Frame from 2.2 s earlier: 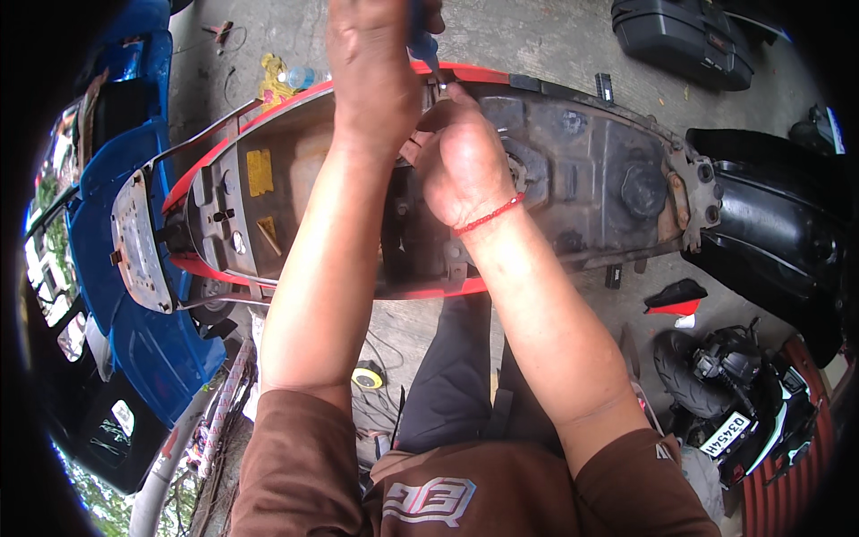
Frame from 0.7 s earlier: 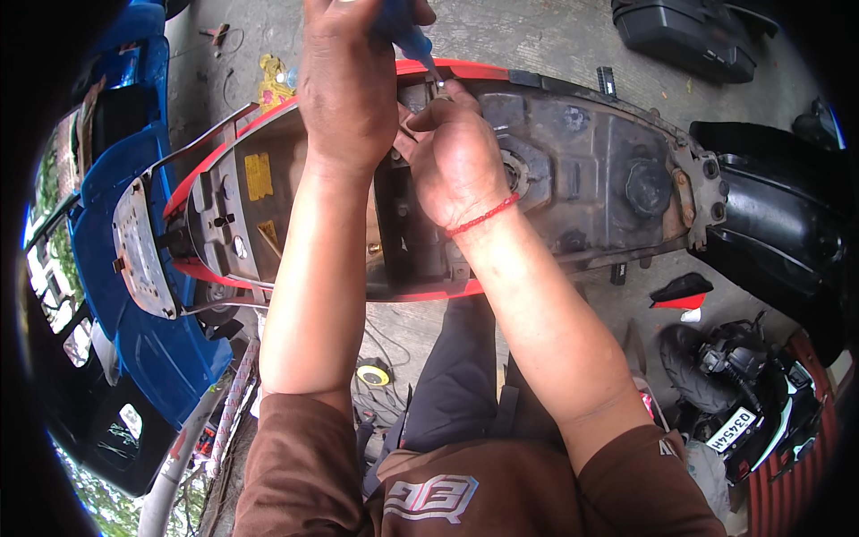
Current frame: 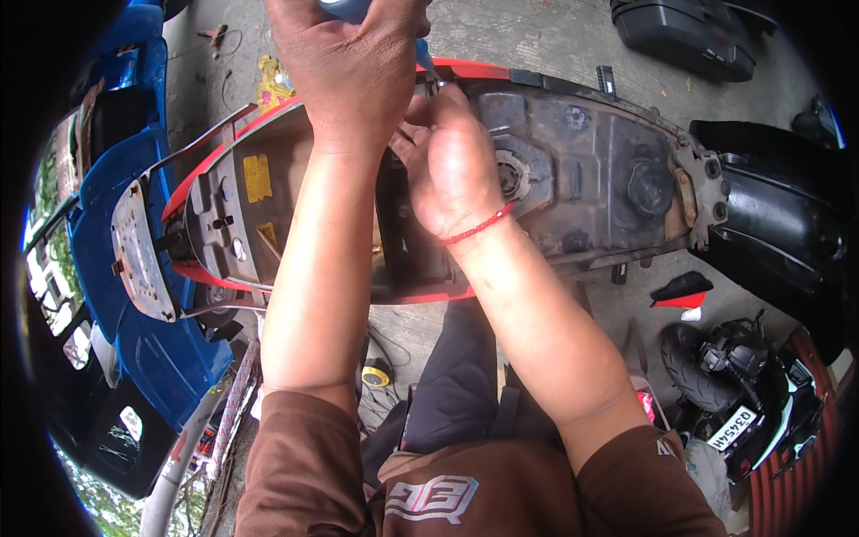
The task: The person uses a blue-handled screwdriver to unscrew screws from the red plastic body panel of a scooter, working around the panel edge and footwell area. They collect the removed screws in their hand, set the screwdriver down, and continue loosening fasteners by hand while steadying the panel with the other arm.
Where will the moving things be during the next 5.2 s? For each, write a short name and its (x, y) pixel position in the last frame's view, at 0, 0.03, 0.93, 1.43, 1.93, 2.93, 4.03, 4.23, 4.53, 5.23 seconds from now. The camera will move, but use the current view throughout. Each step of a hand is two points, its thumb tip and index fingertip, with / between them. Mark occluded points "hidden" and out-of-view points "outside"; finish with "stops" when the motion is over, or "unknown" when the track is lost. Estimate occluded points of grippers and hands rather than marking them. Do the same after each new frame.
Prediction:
blue-handled screwdriver: (403, 35) (403, 35) (316, 64) (261, 92) (207, 228) (213, 333) (194, 218) (182, 253) (187, 299) (477, 387)
small silver screw: (440, 85) (440, 85) (442, 84) (442, 84) hidden hidden hidden (451, 93) (337, 231) (337, 231)
left hand: outside outside outside (167, 29)/(193, 45) (150, 162)/(171, 157) (188, 301)/(197, 293) (136, 207)/(170, 170) (116, 266)/(112, 244) (112, 306)/(118, 290) (505, 389)/(495, 372)
right hand: (419, 100)/(430, 74) (418, 100)/(427, 73) (418, 108)/(429, 74) (425, 109)/(435, 79) (450, 84)/(446, 77) (502, 68)/(499, 69) (478, 79)/(481, 93) (424, 101)/(441, 112) (345, 224)/(344, 208) (524, 78)/(527, 56)

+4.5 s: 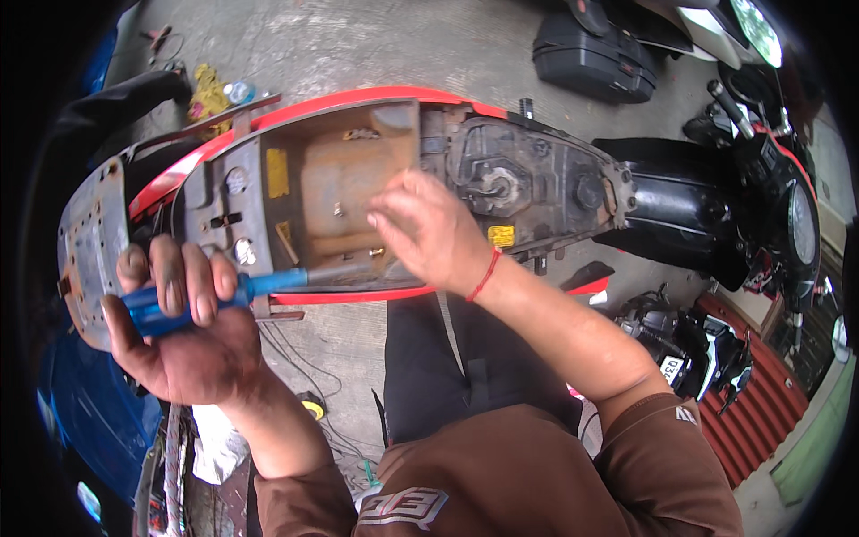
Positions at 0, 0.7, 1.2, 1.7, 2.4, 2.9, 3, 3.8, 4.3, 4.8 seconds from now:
blue-handled screwdriver: (242, 289) (474, 362) (473, 433) (513, 241) (454, 115) (464, 117) (466, 119) (461, 173) (448, 247) (433, 256)
left hand: (104, 310)/(130, 275) (499, 358)/(485, 348) (485, 441)/(474, 440) (524, 253)/(516, 239) (468, 133)/(483, 116) (472, 134)/(489, 121) (471, 135)/(487, 122) (471, 181)/(464, 147) (467, 250)/(431, 231) (454, 256)/(414, 243)
right hand: (379, 221)/(378, 207) (500, 114)/(496, 96) (633, 174)/(629, 159) (510, 242)/(486, 236) (514, 265)/(499, 271) (522, 279)/(513, 279) (519, 276)/(508, 281) (543, 154)/(543, 155) (543, 146)/(545, 156) (556, 144)/(557, 160)

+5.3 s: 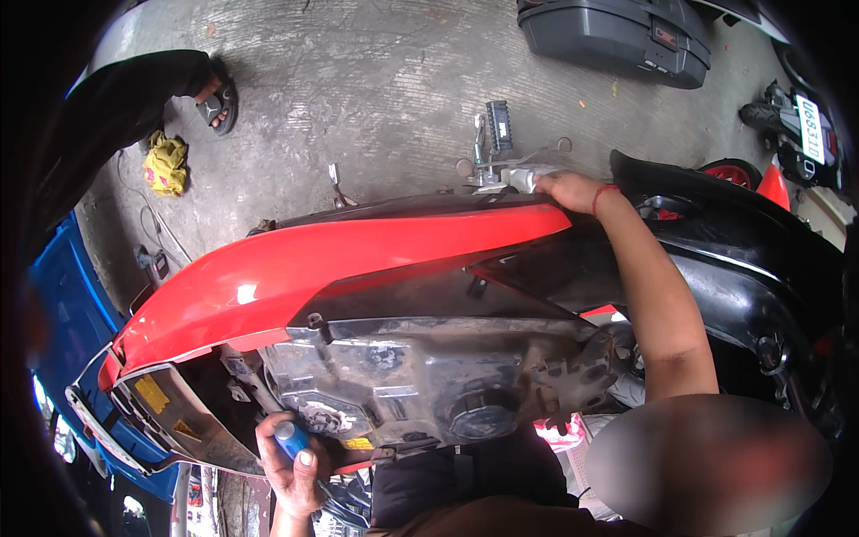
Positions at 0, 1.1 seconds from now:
right hand: (532, 173)/(542, 189) (540, 139)/(542, 170)

